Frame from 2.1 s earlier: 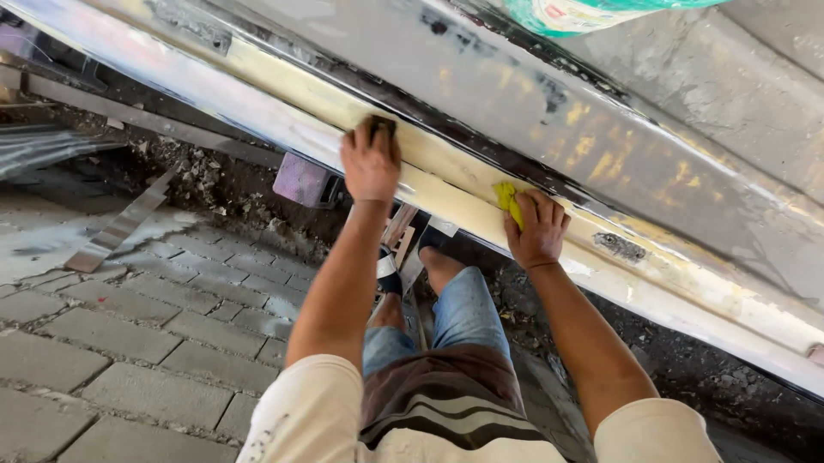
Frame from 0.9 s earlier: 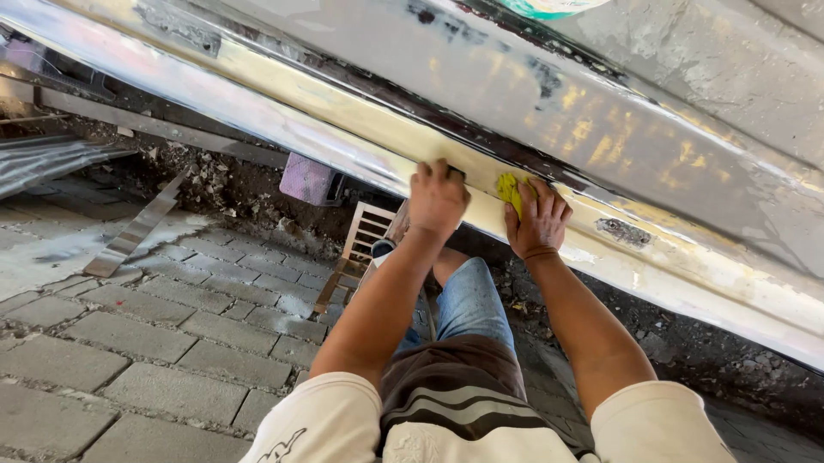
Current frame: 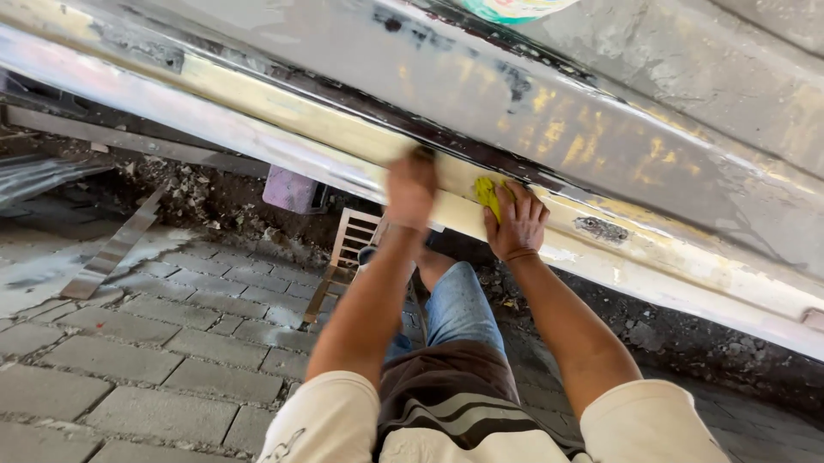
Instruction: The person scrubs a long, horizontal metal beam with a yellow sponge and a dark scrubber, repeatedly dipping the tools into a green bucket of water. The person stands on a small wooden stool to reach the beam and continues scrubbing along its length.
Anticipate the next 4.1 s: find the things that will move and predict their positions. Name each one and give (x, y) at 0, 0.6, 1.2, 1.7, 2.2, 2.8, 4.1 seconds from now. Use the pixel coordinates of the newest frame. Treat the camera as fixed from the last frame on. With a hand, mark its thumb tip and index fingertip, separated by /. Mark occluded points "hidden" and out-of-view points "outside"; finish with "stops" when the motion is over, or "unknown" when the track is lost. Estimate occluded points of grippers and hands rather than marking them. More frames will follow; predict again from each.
yellow sponge cloth: (487, 194) (534, 195) (286, 121) (522, 202) (528, 173) (513, 171) (509, 169)
dark scrubber block: (422, 157) (329, 129) (253, 135) (470, 183) (396, 145) (456, 169) (408, 148)
left hand: (426, 174)/(428, 163) (340, 136)/(331, 126) (260, 140)/(252, 136) (469, 199)/(474, 190) (407, 159)/(405, 153) (458, 185)/(460, 181) (414, 158)/(411, 152)
right hand: (490, 209)/(502, 185) (526, 203)/(545, 189) (299, 135)/(293, 106) (519, 214)/(526, 197) (526, 180)/(549, 163) (510, 183)/(532, 161) (509, 185)/(525, 162)

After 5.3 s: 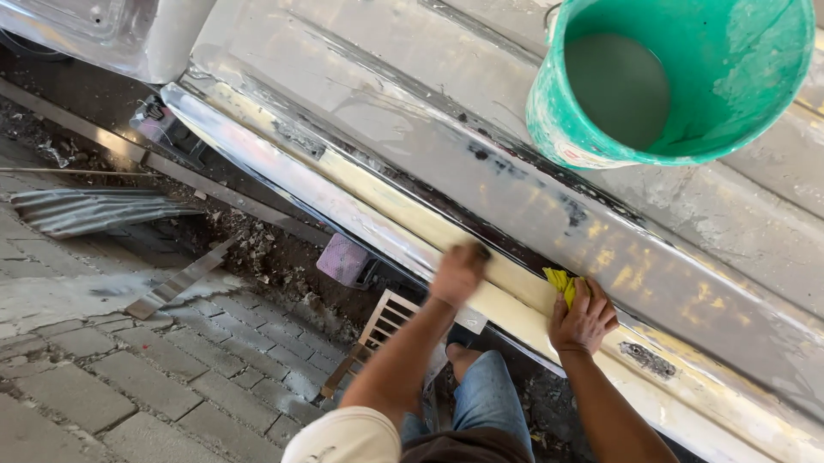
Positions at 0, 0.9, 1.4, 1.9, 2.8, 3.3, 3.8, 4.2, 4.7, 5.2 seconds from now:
dark scrubber block: (480, 252) (481, 254) (449, 232) (424, 227) (483, 258) (523, 286) (529, 293) (429, 221) (418, 232) (426, 237)
left hand: (483, 264)/(488, 259) (484, 269)/(484, 259) (458, 240)/(454, 234) (435, 235)/(428, 233) (481, 272)/(484, 266) (516, 302)/(523, 296) (528, 306)/(527, 297) (432, 223)/(435, 227) (425, 235)/(417, 231) (431, 243)/(417, 238)

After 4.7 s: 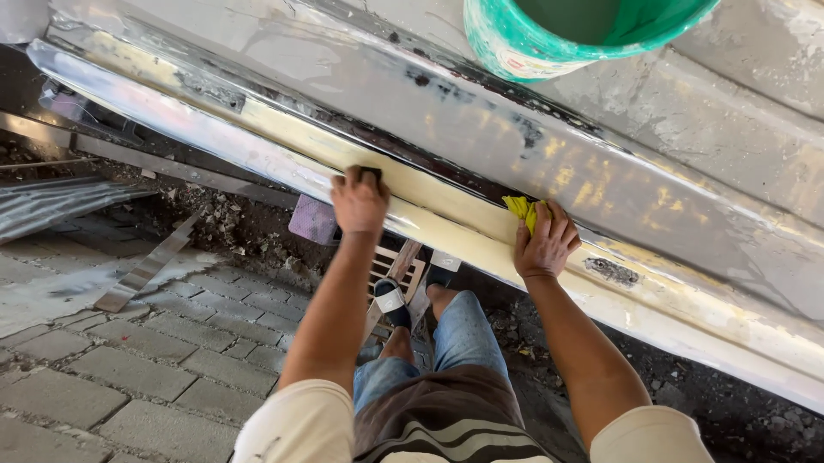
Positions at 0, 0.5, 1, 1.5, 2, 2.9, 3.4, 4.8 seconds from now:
dark scrubber block: (369, 177) (379, 182) (450, 218) (395, 187) (386, 181) (430, 187) (441, 193) (451, 193)
left hand: (377, 180)/(368, 177) (385, 188)/(369, 184) (461, 236)/(451, 217) (401, 196)/(394, 196) (395, 188)/(388, 189) (430, 202)/(442, 190) (438, 204)/(445, 195) (459, 206)/(457, 195)

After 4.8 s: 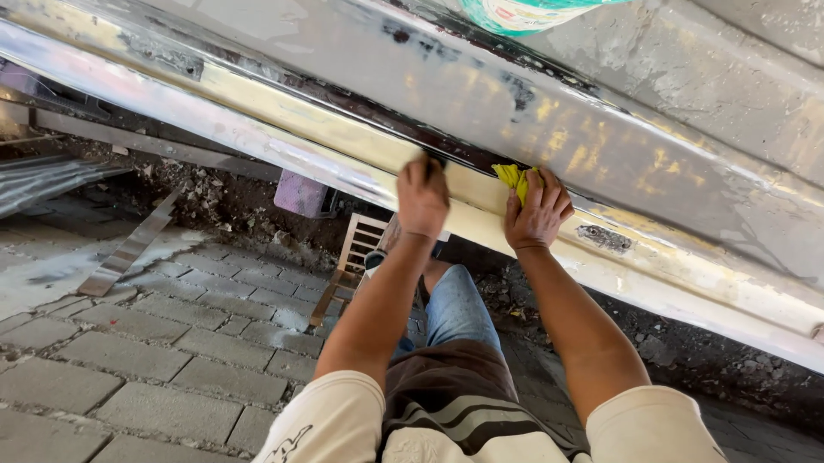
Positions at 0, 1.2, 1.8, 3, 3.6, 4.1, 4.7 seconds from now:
yellow sponge cloth: (512, 179) (509, 178) (511, 178) hidden (527, 190) (406, 147) (445, 162)
dark scrubber block: (433, 163) (452, 189) (433, 167) (329, 147) (481, 188) (478, 183) (557, 217)
left hand: (441, 177)/(439, 166) (451, 205)/(449, 200) (433, 187)/(441, 171) (340, 150)/(326, 140) (489, 205)/(478, 179) (421, 158)/(411, 149) (452, 179)/(442, 159)
right hand: (513, 194)/(530, 170) (510, 192)/(527, 170) (511, 192)/(529, 170) (361, 164)/(351, 140) (530, 197)/(538, 187) (461, 186)/(490, 173) (533, 224)/(539, 213)

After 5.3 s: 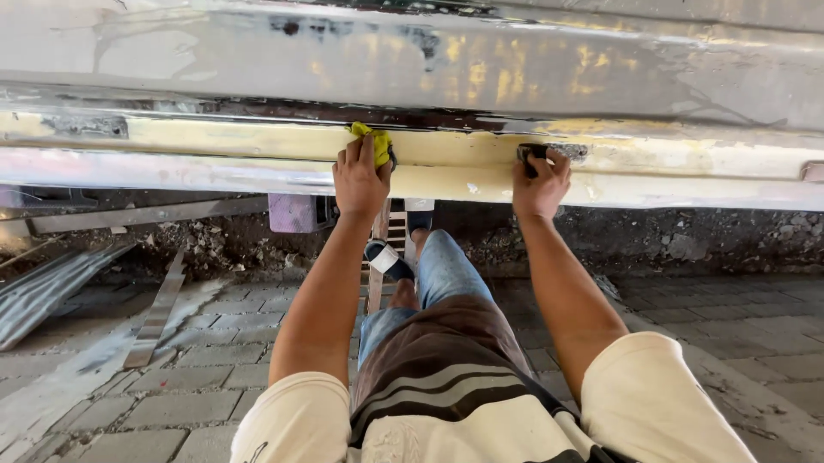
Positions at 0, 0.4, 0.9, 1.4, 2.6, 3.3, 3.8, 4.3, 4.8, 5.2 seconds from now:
dark scrubber block: (533, 157) (466, 159) (430, 159) (410, 151) (439, 155) (489, 154) (424, 152) (397, 152) (473, 149) (528, 150)
right hand: (511, 162)/(520, 158) (461, 176)/(464, 169) (433, 177)/(427, 168) (428, 167)/(409, 163) (449, 169)/(431, 166) (484, 165)/(475, 163) (425, 165)/(420, 152) (407, 177)/(401, 169) (474, 165)/(473, 147) (523, 163)/(524, 148)

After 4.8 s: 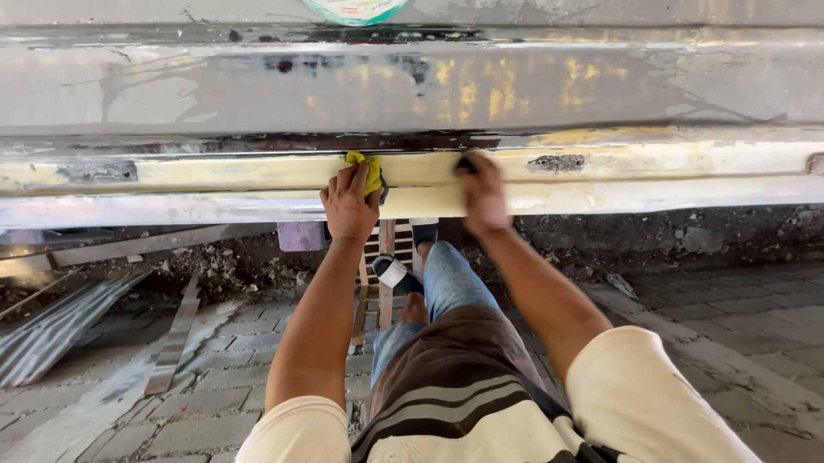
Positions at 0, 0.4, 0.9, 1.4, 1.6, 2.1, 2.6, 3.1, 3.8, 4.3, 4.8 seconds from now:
yellow sponge cloth: (366, 168) (365, 171) (469, 158) (226, 166) (386, 157) (249, 166) (398, 165) (306, 121) (310, 119) (322, 80) (337, 106)
dark scrubber block: (466, 165) (521, 163) (493, 169) (488, 170) (486, 170) (488, 169) (445, 169) (512, 115) (536, 116) (585, 77) (479, 71)
left hand: (378, 191)/(365, 166) (376, 195)/(364, 169) (466, 196)/(475, 165) (253, 170)/(235, 161) (405, 183)/(397, 157) (269, 181)/(254, 162) (401, 194)/(400, 171) (338, 147)/(311, 121) (346, 137)/(321, 117) (345, 94)/(329, 89) (347, 96)/(321, 84)
right hand: (468, 180)/(467, 163) (517, 176)/(517, 161) (487, 193)/(484, 179) (484, 186)/(484, 176) (481, 186)/(482, 174) (482, 183)/(484, 172) (444, 188)/(443, 175) (507, 127)/(514, 117) (528, 121)/(533, 118) (561, 88)/(579, 77) (472, 99)/(479, 84)

